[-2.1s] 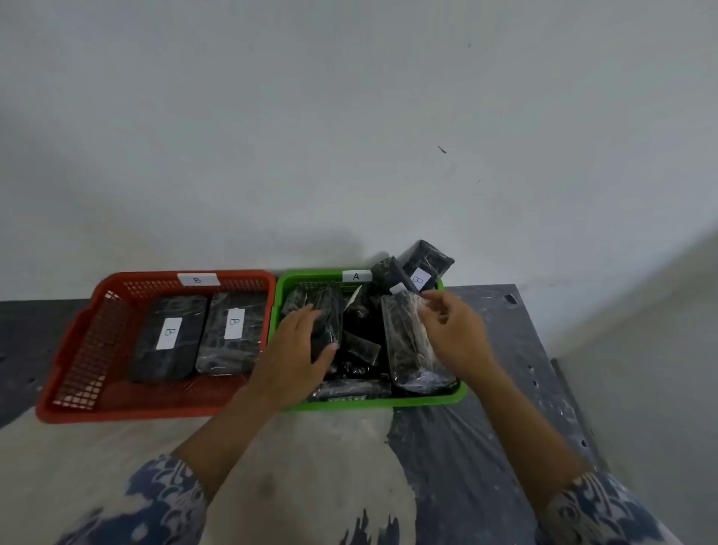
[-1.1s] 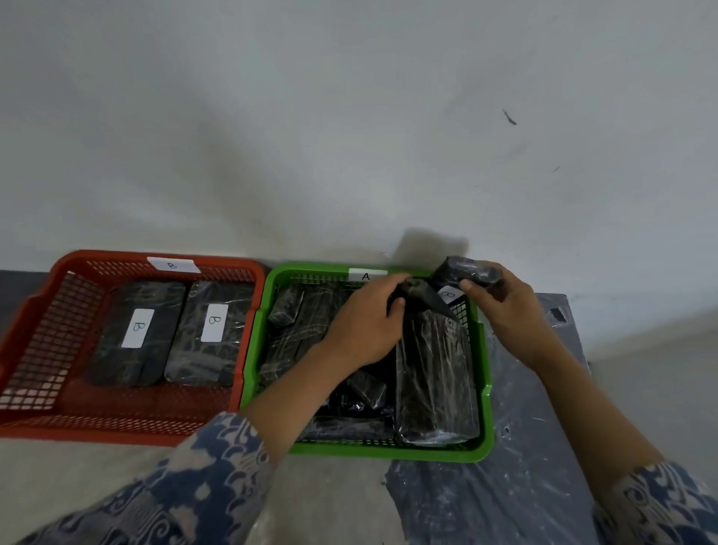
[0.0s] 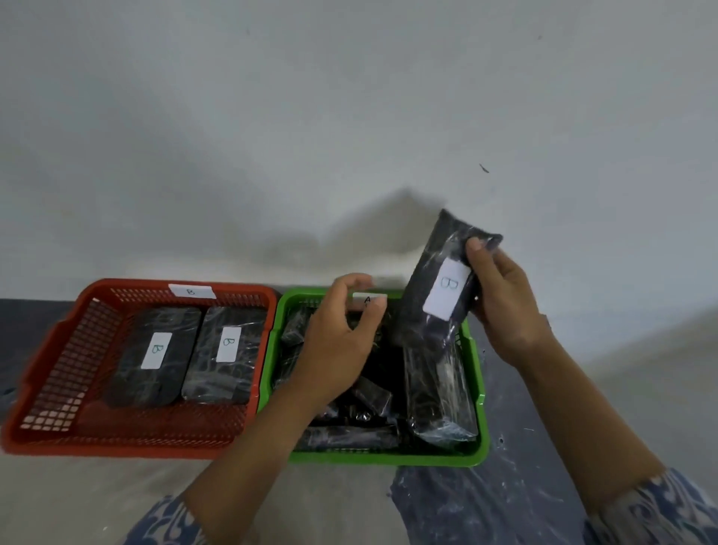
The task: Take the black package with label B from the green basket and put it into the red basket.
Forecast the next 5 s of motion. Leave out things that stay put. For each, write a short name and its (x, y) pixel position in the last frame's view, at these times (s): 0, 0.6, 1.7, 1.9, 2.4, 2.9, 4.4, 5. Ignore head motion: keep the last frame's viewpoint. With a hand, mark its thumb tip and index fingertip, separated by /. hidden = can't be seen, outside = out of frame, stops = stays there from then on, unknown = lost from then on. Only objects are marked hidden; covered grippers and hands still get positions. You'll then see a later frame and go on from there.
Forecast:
medium flat black package labeled B: (447, 283) (374, 365) (46, 463) (16, 456) (18, 437) (18, 366) (111, 428) (146, 424)
left hand: (382, 298)/(377, 281) (356, 353)/(348, 339) (60, 459)/(74, 436) (38, 451)/(51, 430) (34, 402)/(50, 403) (50, 388)/(49, 370) (126, 403)/(93, 444) (154, 423)/(148, 430)
right hand: (467, 241)/(448, 252) (422, 378)/(422, 345) (124, 433)/(151, 387) (95, 428)/(118, 389) (106, 433)/(117, 429) (66, 381)/(77, 381) (157, 430)/(190, 408) (214, 429)/(214, 425)

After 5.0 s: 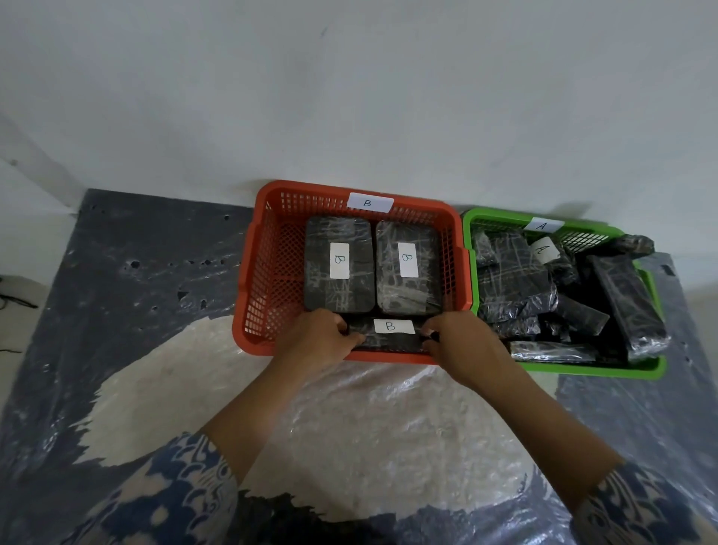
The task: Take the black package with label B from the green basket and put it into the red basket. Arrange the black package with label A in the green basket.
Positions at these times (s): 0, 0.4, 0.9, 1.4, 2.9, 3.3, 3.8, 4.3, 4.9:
medium flat black package labeled B: (390, 333) (390, 331) (387, 334) (379, 332) (346, 323) stops
large black package labeled A: (629, 307) (629, 307) (629, 307) (629, 307) (680, 326) (638, 331) (656, 327) (645, 317) (635, 311)
large black package labeled B: (514, 279) (514, 279) (514, 279) (514, 279) (514, 279) (514, 279) (514, 279) (514, 279) (527, 272)
left hand: (363, 332)/(346, 338) (361, 326)/(344, 326) (336, 286)/(324, 256) (339, 287)/(310, 251) (698, 350)/(617, 288) (666, 361)/(596, 320) (694, 343)/(640, 318) (589, 327)/(589, 315) (537, 314)/(549, 259)
right hand: (429, 340)/(420, 337) (422, 341)/(420, 335) (420, 342)/(412, 334) (424, 340)/(419, 328) outside (683, 356)/(654, 340) (712, 364)/(689, 368) (690, 326)/(667, 315) (659, 333)/(652, 319)

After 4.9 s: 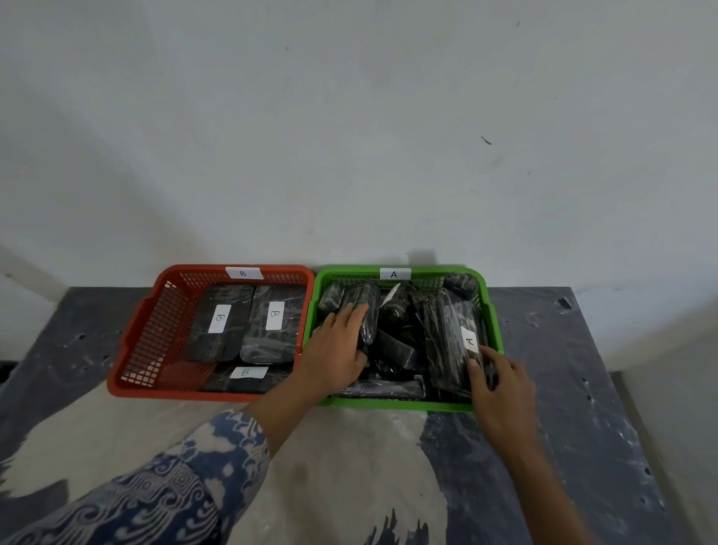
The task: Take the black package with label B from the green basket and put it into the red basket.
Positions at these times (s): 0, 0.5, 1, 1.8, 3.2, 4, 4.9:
large black package labeled B: (357, 315) (342, 320) (347, 364) (230, 373) (248, 339) (279, 319) (277, 314)
left hand: (360, 351)/(364, 301) (307, 313)/(301, 293) (304, 336)/(313, 322) (191, 409)/(204, 394) (211, 352)/(208, 336) (244, 336)/(243, 317) (242, 334)/(235, 314)
right hand: (472, 361)/(482, 349) (482, 352)/(491, 341) (429, 348)/(441, 322) (238, 371)/(253, 363) (251, 369)/(252, 375) (274, 346)/(289, 334) (260, 363)/(275, 328)

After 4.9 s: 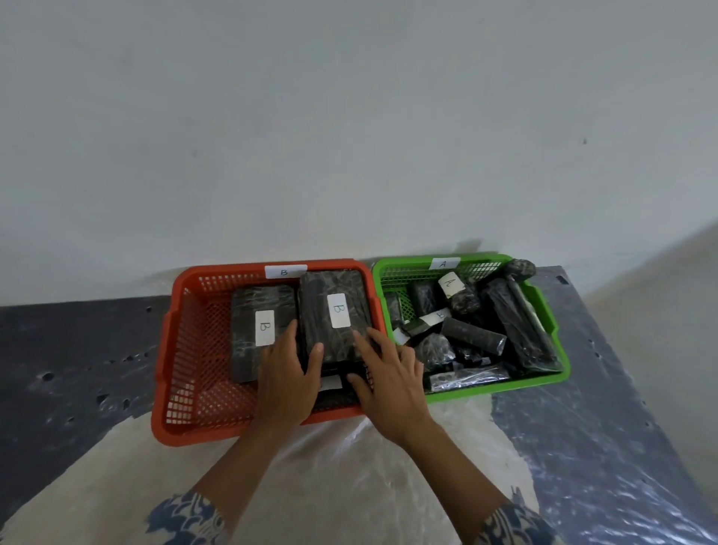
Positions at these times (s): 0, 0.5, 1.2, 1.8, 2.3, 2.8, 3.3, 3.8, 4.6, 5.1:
slim black package labeled B: (423, 298) (423, 298) (423, 298) (418, 310) (412, 322) (469, 362) (394, 396) (242, 429) (202, 341) (206, 347)
left hand: (318, 342)/(294, 321) (417, 372)/(415, 343) (434, 322)/(427, 306) (446, 280)/(437, 299) (421, 328)/(416, 317) (476, 368)/(456, 356) (373, 372)/(377, 378) (141, 378)/(168, 377) (149, 428)/(128, 393) (149, 429)/(129, 393)
right hand: (351, 371)/(357, 331) (460, 388)/(452, 376) (526, 359)/(529, 326) (523, 358)/(527, 324) (523, 355)/(521, 322) (511, 344)/(501, 347) (437, 388)/(426, 394) (276, 450)/(257, 442) (211, 357)/(211, 342) (201, 385)/(209, 346)

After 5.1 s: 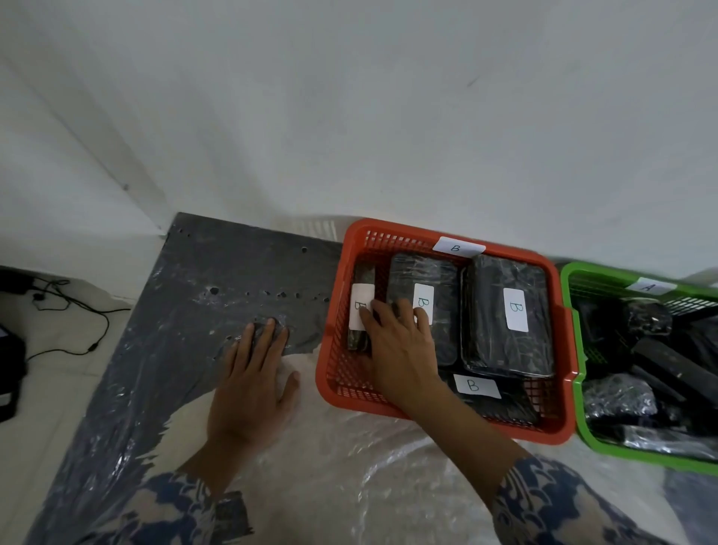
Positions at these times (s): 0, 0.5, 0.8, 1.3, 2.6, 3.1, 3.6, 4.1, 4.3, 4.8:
small black package labeled B: (576, 358) (576, 358) (576, 358) (576, 358) (713, 408) outside (608, 452) (447, 299) (445, 278) (453, 276)
left hand: (294, 371)/(279, 328) (296, 371)/(281, 329) (293, 396)/(287, 371) (513, 505)/(508, 467) (571, 512)/(568, 469) outside (588, 441)/(582, 437) (440, 298)/(435, 298) (440, 272)/(436, 279) (459, 282)/(442, 253)
right hand: (354, 346)/(364, 307) (355, 342)/(367, 297) (469, 405)/(462, 376) (676, 483)/(663, 468) (704, 431)/outside outside (617, 502)/(651, 450) (517, 374)/(522, 325) (511, 380)/(512, 337) (513, 380)/(513, 338)

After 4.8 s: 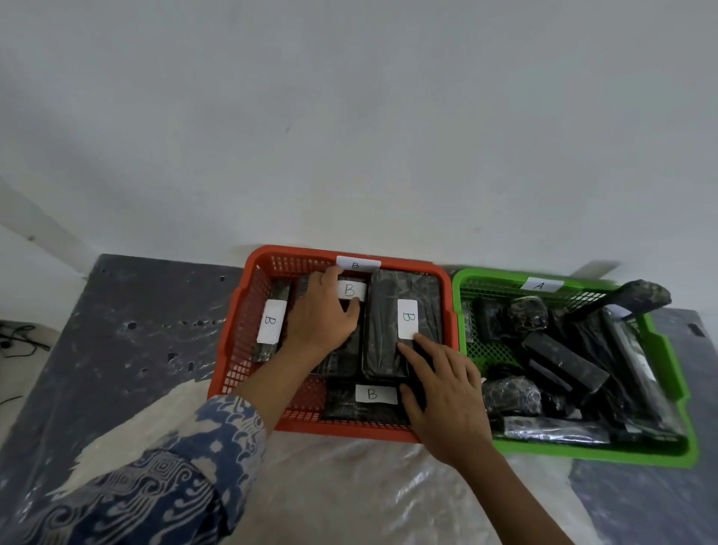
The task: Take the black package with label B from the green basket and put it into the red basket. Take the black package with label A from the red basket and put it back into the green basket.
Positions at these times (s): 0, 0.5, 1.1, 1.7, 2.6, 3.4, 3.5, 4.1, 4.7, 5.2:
small black package labeled A: (466, 322) (466, 322) (468, 315) (489, 328) (497, 351) hidden hidden hidden hidden hidden
crinkly chunky black package labeled B: (512, 397) (512, 397) (512, 397) (512, 397) (512, 397) (528, 393) (526, 392) (542, 403) (597, 421) (611, 453)
left hand: (356, 297)/(341, 271) (376, 311)/(359, 285) (431, 354)/(432, 332) (458, 357)/(456, 342) (515, 365)/(487, 348) (549, 400)/(519, 392) (539, 394)/(521, 390) (487, 402)/(510, 377) (579, 425)/(562, 397) (626, 490)/(588, 437)
right hand: (403, 385)/(405, 345) (450, 348)/(449, 328) (472, 333)/(473, 340) (484, 348)/(506, 333) (617, 470)/(614, 436) (593, 422)/(586, 406) (590, 420)/(583, 404) (592, 417)/(576, 376) (612, 417)/(621, 365) (631, 425)/(606, 409)

